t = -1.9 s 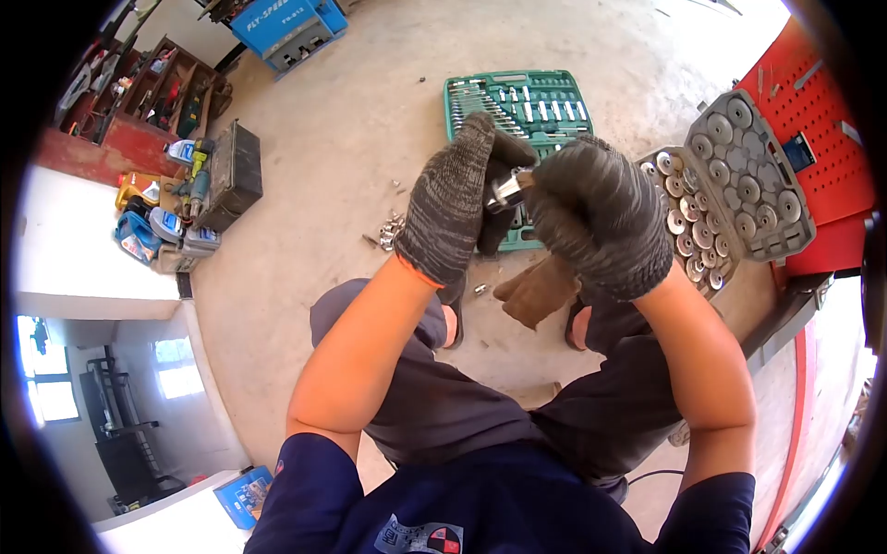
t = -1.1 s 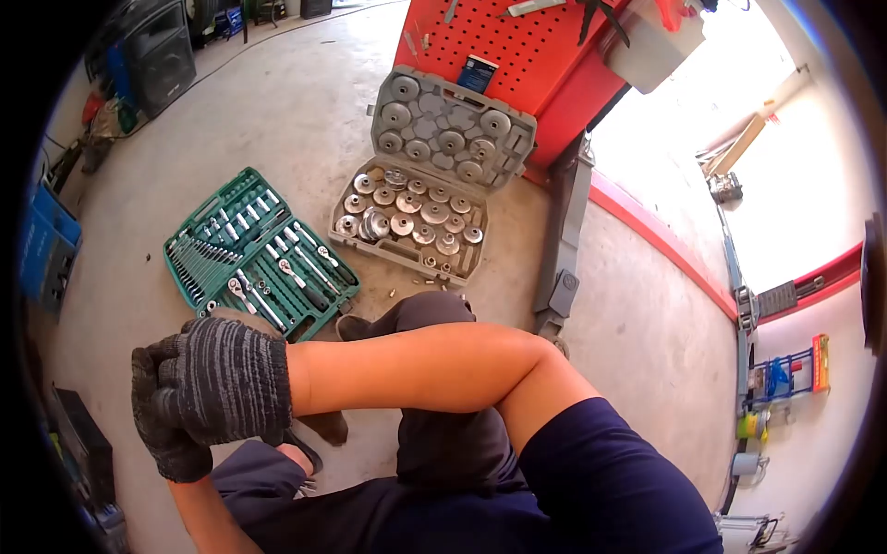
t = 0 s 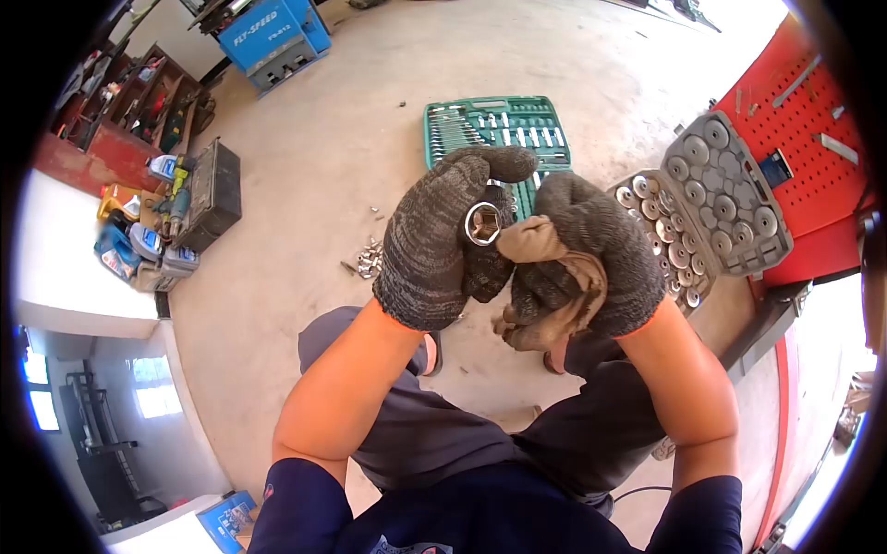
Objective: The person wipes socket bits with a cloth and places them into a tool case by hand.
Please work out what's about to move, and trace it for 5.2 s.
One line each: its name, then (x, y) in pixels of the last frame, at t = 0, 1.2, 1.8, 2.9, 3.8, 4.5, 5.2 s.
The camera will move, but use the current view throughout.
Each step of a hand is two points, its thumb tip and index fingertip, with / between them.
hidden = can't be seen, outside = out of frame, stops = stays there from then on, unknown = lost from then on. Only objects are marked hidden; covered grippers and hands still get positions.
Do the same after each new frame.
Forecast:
brown cloth rag: (561, 284) (496, 318) (500, 298) stops
chrome socket: (482, 224) hidden (500, 166) (507, 189) (509, 244) (517, 185) (507, 183)
left hand: (474, 164)/(516, 161) (490, 209)/(484, 170) (493, 180)/(507, 154) (515, 195)/(509, 182) (500, 243)/(498, 227) (489, 247)/(489, 238) (486, 232)/(487, 229)
right hand: (522, 327)/(488, 249) (508, 287)/(489, 239) (519, 155)/(509, 172) (511, 185)/(492, 194) (513, 233)/(509, 240) (518, 178)/(517, 183) (512, 194)/(513, 202)

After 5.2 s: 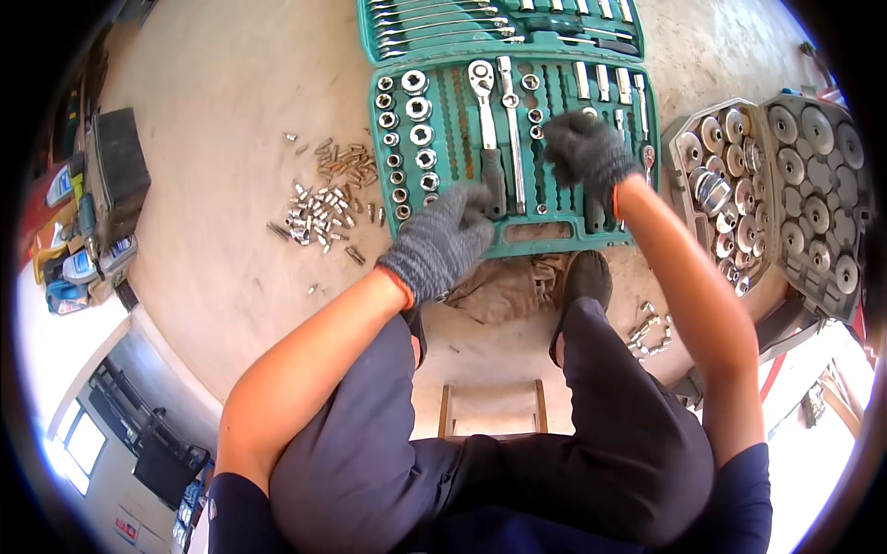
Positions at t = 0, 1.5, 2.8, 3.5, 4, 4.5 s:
brown cloth rag: (507, 289) (505, 344) outside outside outside outside
left hand: (486, 226)/(487, 207) (451, 322)/(460, 304) unknown
right hand: (542, 129)/(543, 136) (539, 353)/(540, 336) unknown

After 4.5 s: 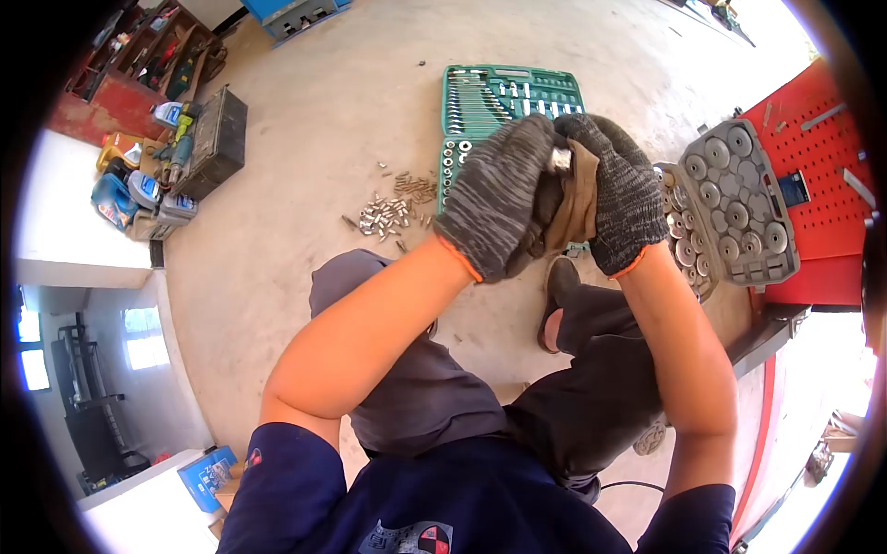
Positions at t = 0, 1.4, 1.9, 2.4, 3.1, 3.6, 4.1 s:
brown cloth rag: (575, 201) (547, 189) (574, 187) (545, 232) (556, 243) (561, 237) (542, 254)
chrome socket: (560, 161) (549, 125) (575, 135) (564, 141) (575, 164) (575, 165) (556, 169)
left hand: (553, 143)/(560, 144) (556, 134)/(548, 112) (549, 159)/(549, 102) (553, 158)/(556, 122) (568, 190)/(571, 144) (562, 185)/(570, 137) (567, 198)/(564, 146)
right hand: (581, 124)/(564, 120) (594, 126)/(577, 114) (611, 118)/(587, 113) (591, 142)/(567, 130) (588, 136)/(572, 124) (595, 142)/(577, 122) (578, 138)/(557, 127)

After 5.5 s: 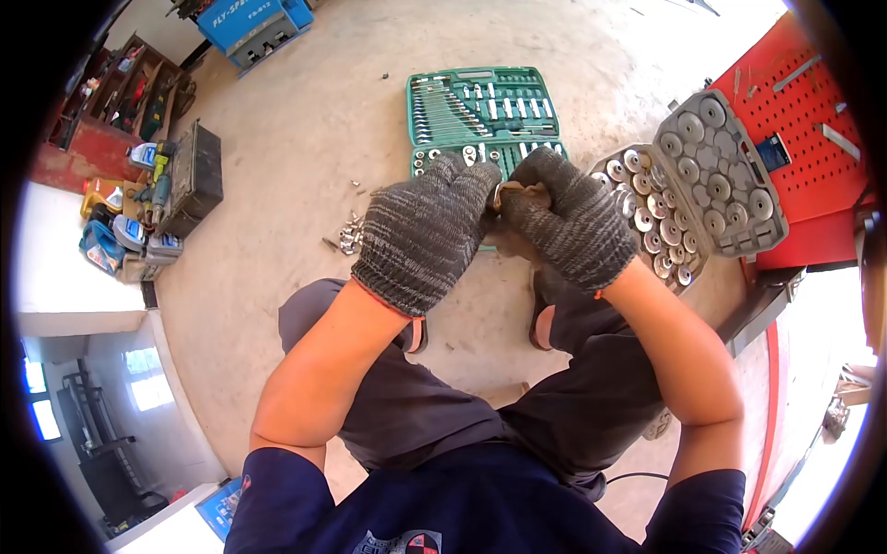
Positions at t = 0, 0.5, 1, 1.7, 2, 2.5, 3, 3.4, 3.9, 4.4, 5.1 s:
brown cloth rag: (518, 222) (487, 298) (487, 298) (487, 298) (487, 298) (487, 298) (487, 298) (487, 298) (487, 298) (476, 296) (475, 288)
chrome socket: (498, 197) (491, 223) (500, 263) (497, 190) (496, 174) (495, 156) (496, 164) stops
chrome socket: hidden hidden hidden hidden hidden hidden hidden hidden hidden (347, 243) (349, 222)
left hand: (484, 213)/(495, 175) (486, 244)/(493, 218) (504, 275)/(514, 239) (492, 161)/(494, 156) (493, 164)/(497, 158) (490, 161)/(492, 158) (451, 191)/(455, 188) (363, 280)/(364, 275) (346, 254)/(336, 253) (357, 243)/(345, 245) (350, 228)/(352, 213)
right hand: (501, 200)/(513, 190) (498, 261)/(497, 237) (506, 256)/(500, 279) (492, 158)/(494, 159) (495, 164)/(498, 161) (492, 161)/(496, 165) (508, 177)/(510, 176) (482, 276)/(479, 272) (495, 283)/(497, 278) (472, 316)/(473, 314) (478, 294)/(486, 286)

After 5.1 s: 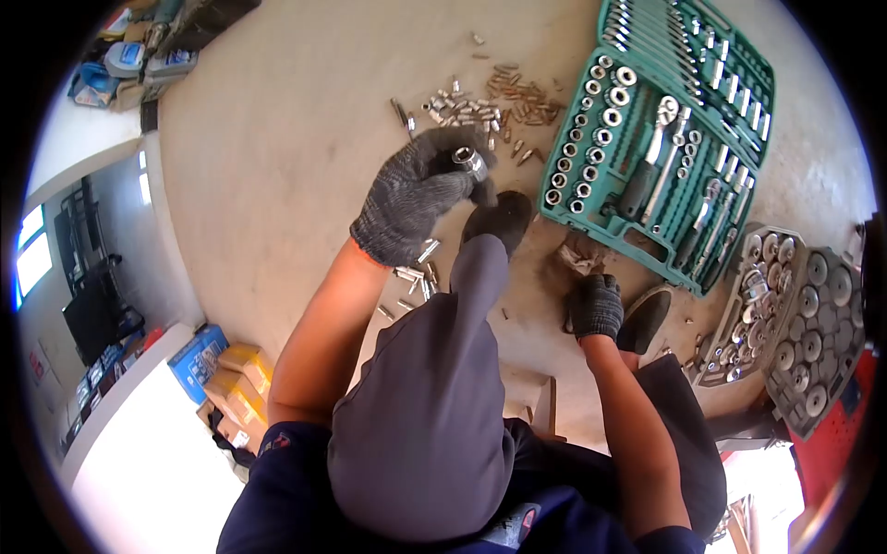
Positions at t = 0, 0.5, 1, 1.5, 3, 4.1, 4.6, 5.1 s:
brown cloth rag: (571, 270) (575, 298) outside (714, 538) (740, 508) (742, 511) (699, 507) (711, 512)
chrome socket: (470, 162) outside outside outside hidden hidden hidden outside
left hand: (467, 180)/(481, 142) outside/(665, 547) outside unknown
right hand: (574, 292)/(588, 284) (590, 308)/(584, 304) unknown

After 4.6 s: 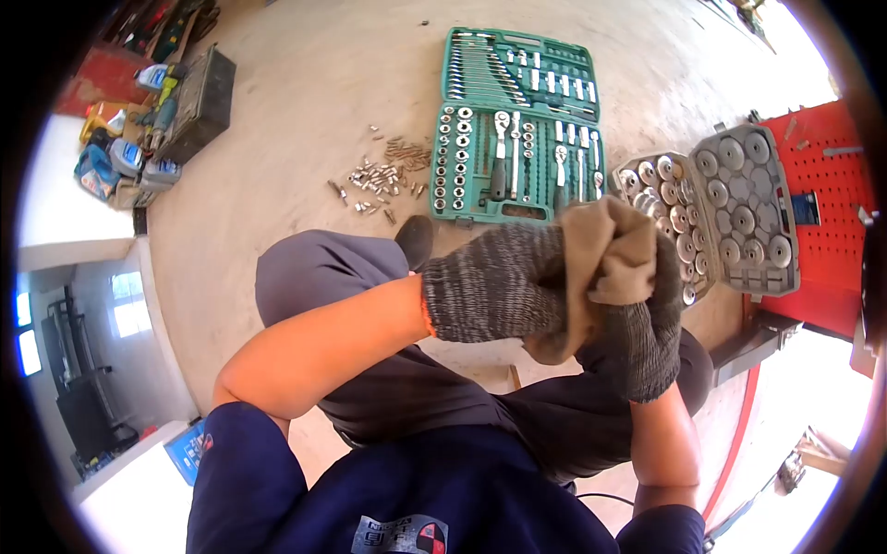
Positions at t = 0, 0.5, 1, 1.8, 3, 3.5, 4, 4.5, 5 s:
brown cloth rag: (603, 270) (619, 256) (617, 212) (606, 263) (592, 251) (599, 257) (583, 273) (594, 284) (555, 316)
chrome socket: hidden (678, 276) (644, 270) (565, 257) (568, 231) (565, 260) (563, 229) (588, 242) hidden
left hand: (574, 326)/(602, 289) (547, 191)/(550, 139) (578, 299)/(611, 246) (567, 222)/(565, 205) (558, 265)/(552, 234) (537, 286)/(540, 256) (536, 236)/(543, 224) (552, 283)/(565, 242) (531, 311)/(541, 291)
right hand: (596, 272)/(629, 219) (629, 266)/(666, 198) (545, 275)/(582, 161) (614, 288)/(636, 193) (564, 303)/(607, 221) (593, 285)/(618, 202) (565, 316)/(586, 189) (598, 291)/(598, 213) (561, 291)/(552, 257)

